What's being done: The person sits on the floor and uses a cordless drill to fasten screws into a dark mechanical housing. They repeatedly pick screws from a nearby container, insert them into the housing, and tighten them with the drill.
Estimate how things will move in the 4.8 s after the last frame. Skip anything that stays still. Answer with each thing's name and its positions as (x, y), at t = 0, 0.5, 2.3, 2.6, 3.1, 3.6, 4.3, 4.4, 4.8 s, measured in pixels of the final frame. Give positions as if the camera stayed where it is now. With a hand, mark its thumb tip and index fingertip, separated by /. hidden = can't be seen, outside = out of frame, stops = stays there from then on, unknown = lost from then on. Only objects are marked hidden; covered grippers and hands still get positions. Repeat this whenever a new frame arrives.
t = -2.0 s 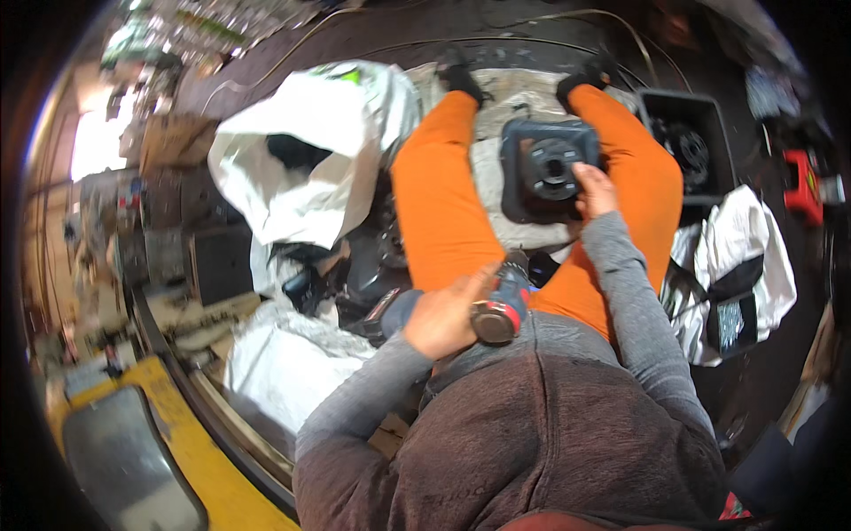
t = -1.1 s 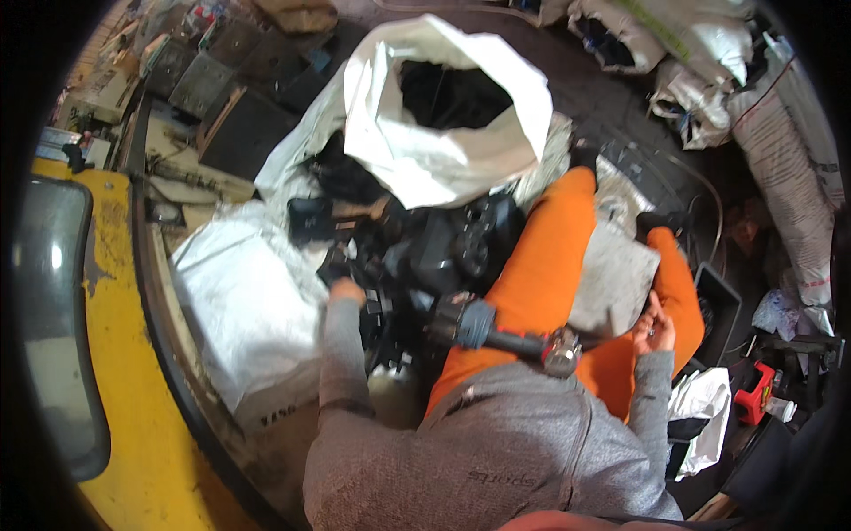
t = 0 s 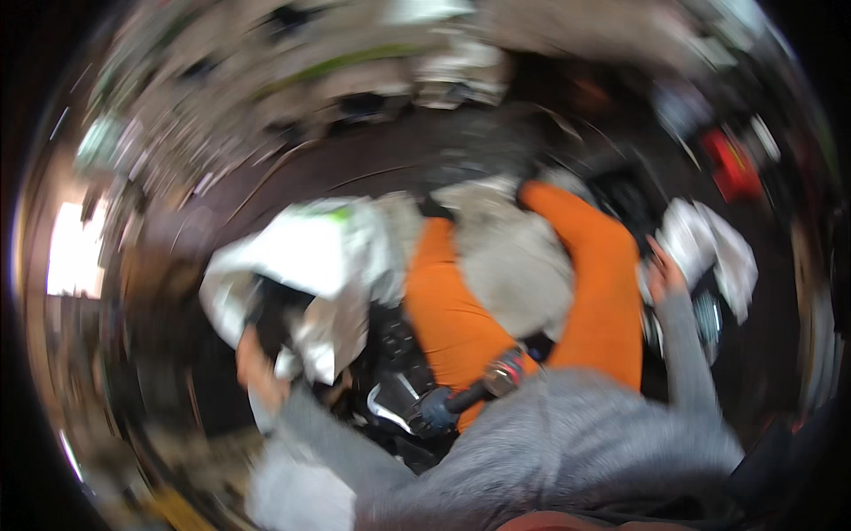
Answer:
blue and red cordless drill: (479, 389) (479, 389) (479, 389) (479, 389) (470, 358) (470, 349) (478, 350) (467, 341) (455, 303)
dark square housing: (275, 319) (505, 278) stops
round black flange with holes: hidden (635, 205) (504, 286) (510, 276) (510, 276) (510, 276) (510, 276) (510, 276) (499, 286)
handful of silver screws: hidden (703, 314) (661, 279) (587, 297) (552, 294) (545, 301) (539, 304) (541, 300) hidden
left hand: (258, 316)/(265, 303) (490, 284)/(483, 277) (501, 315)/(497, 288) (499, 317)/(492, 287) (479, 383)/(466, 350) (487, 367)/(472, 324) (494, 370)/(488, 331) (489, 363)/(481, 333) (474, 327)/(464, 307)
right hand: (660, 250)/(648, 238) (699, 307)/(698, 310) (667, 276)/(661, 269) (585, 281)/(571, 279) (543, 271)/(534, 274) (538, 274)/(529, 275) (533, 276)/(517, 275) (539, 278)/(525, 275) (512, 271)/(516, 282)

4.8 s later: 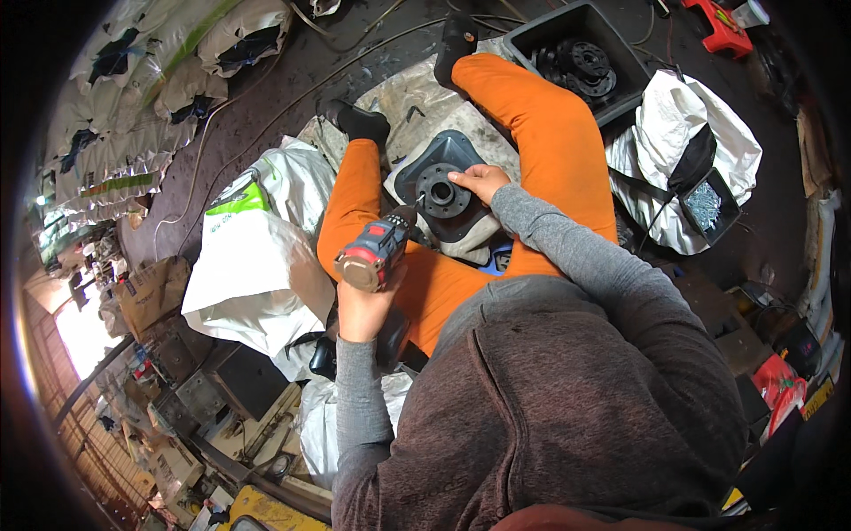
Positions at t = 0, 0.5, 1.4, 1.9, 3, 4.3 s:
blue and red cordless drill: (375, 252) (361, 236) (376, 224) (389, 219) (402, 305) (425, 315)
left hand: (403, 271)/(389, 250) (388, 259)/(373, 238) (393, 249)/(379, 227) (398, 240)/(391, 222) (434, 324)/(425, 304) (438, 336)/(413, 287)
right hand: (450, 174)/(460, 183) (435, 177)/(447, 187) (448, 182)/(459, 186) (452, 187)/(465, 194) (475, 209)/(453, 193) (463, 219)/(449, 205)

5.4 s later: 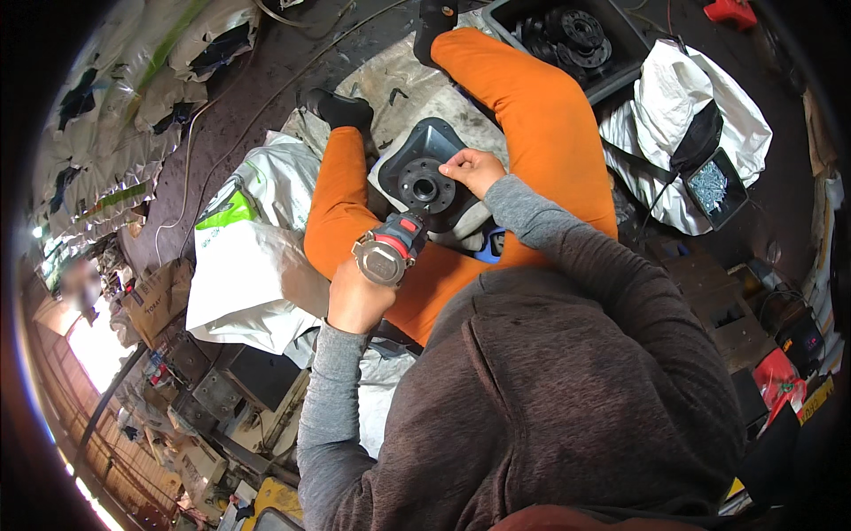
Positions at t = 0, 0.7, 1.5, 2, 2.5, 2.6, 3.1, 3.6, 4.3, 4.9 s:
blue and red cordless drill: (391, 247) (381, 263) (394, 305) (371, 284) (396, 242) (397, 241) (406, 232) (410, 221) (399, 288) (385, 292)
left hand: (393, 278)/(384, 258) (408, 285)/(401, 258) (422, 338)/(410, 313) (402, 309)/(387, 289) (414, 266)/(411, 244) (413, 264)/(410, 243) (408, 265)/(404, 243) (414, 254)/(407, 235) (430, 313)/(416, 281) (412, 321)/(402, 290)
right hand: (439, 171)/(449, 172) (443, 165)/(448, 154) (492, 247)/(438, 205) (480, 186)/(460, 175) (442, 161)/(445, 164) (438, 163)/(442, 166) (433, 171)/(439, 170) (433, 169)/(440, 168) (498, 218)/(447, 158) (467, 228)/(400, 186)

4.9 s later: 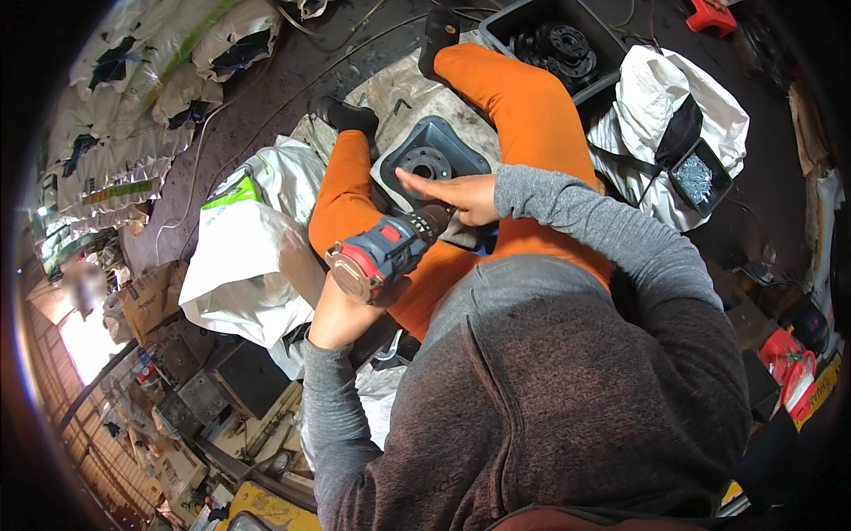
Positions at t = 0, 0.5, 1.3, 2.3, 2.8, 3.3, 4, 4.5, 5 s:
blue and red cordless drill: (380, 254) (347, 217) (386, 240) (381, 202) (389, 197) (422, 291) stops
dark square housing: (432, 159) (432, 159) (432, 159) (432, 159) (426, 158) (322, 272) (283, 434) hidden hidden
round black flange with holes: (424, 169) (424, 169) (424, 169) (422, 175) hidden hidden (279, 431) hidden hidden
left hand: (405, 287)/(397, 256) (376, 236)/(363, 220) (394, 252)/(386, 230) (388, 207)/(387, 180) (405, 223)/(392, 201) (371, 325)/(340, 293) (415, 357)/(420, 365) (256, 257)/(253, 258) (260, 214)/(256, 217)
right hand: (462, 213)/(401, 167) (436, 155)/(424, 179) (426, 167)/(409, 177) (426, 155)/(426, 164) (426, 146)/(432, 155) (344, 192)/(340, 205) (370, 514)/(347, 519) (512, 132)/(496, 121) (699, 188)/(699, 179)

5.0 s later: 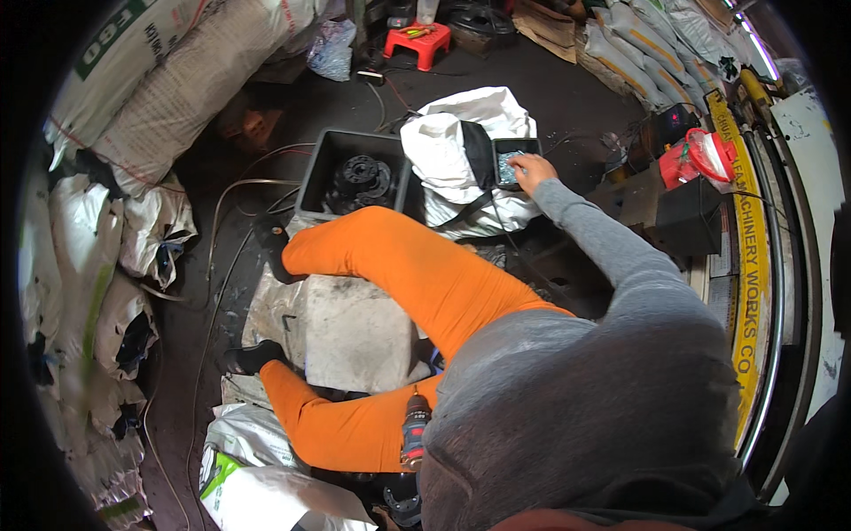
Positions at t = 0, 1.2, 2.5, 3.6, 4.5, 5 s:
round black flange with holes: (360, 173) (360, 173) (333, 365) (328, 370) (344, 356) (344, 356)
handful of silver screws: hidden hidden (496, 152) (507, 158) (414, 360) (408, 367)
left hand: (248, 483)/(248, 488) (350, 204)/(343, 199) (330, 380)/(315, 372) (324, 386)/(308, 388) (410, 373)/(399, 363) (399, 394)/(386, 380)
right hand: (515, 169)/(509, 164) (494, 188)/(491, 165) (496, 153)/(492, 147) (514, 150)/(507, 151) (382, 348)/(408, 360) (381, 357)/(373, 375)

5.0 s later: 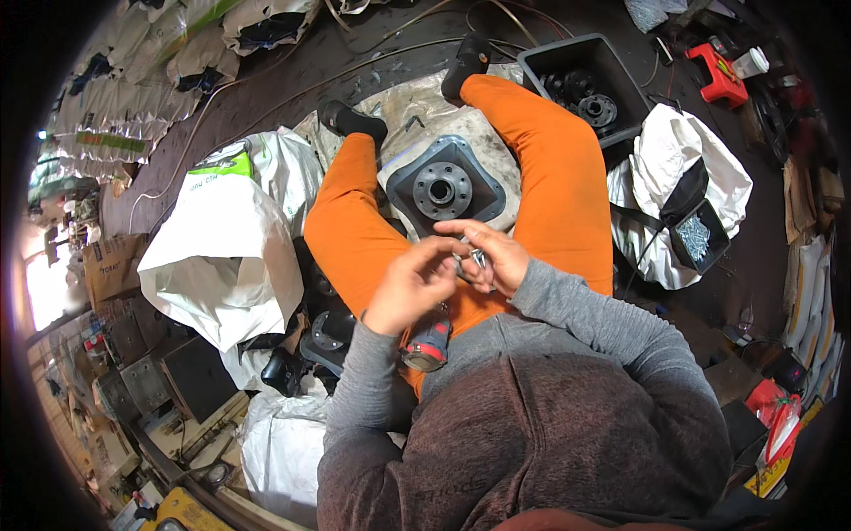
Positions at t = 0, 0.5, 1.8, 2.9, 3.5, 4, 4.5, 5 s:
blue and red cordless drill: (428, 340) (428, 340) (428, 340) (357, 208) (363, 201) (391, 179) (390, 183) (414, 252)
handful of silver screws: (476, 259) hidden hidden hidden hidden hidden hidden (492, 200)
left hand: (446, 268)/(451, 245) (414, 192)/(409, 184) (401, 192)/(405, 188) (373, 255)/(363, 231) (371, 255)/(362, 231) (365, 246)/(368, 217) (367, 249)/(368, 220) (418, 295)/(422, 276)
right hand: (469, 226)/(443, 230) (459, 171)/(462, 183) (442, 177)/(451, 182) (447, 181)/(458, 184) (445, 182)/(456, 186) (445, 186)/(456, 191) (445, 185)/(456, 187) (493, 174)/(466, 174)

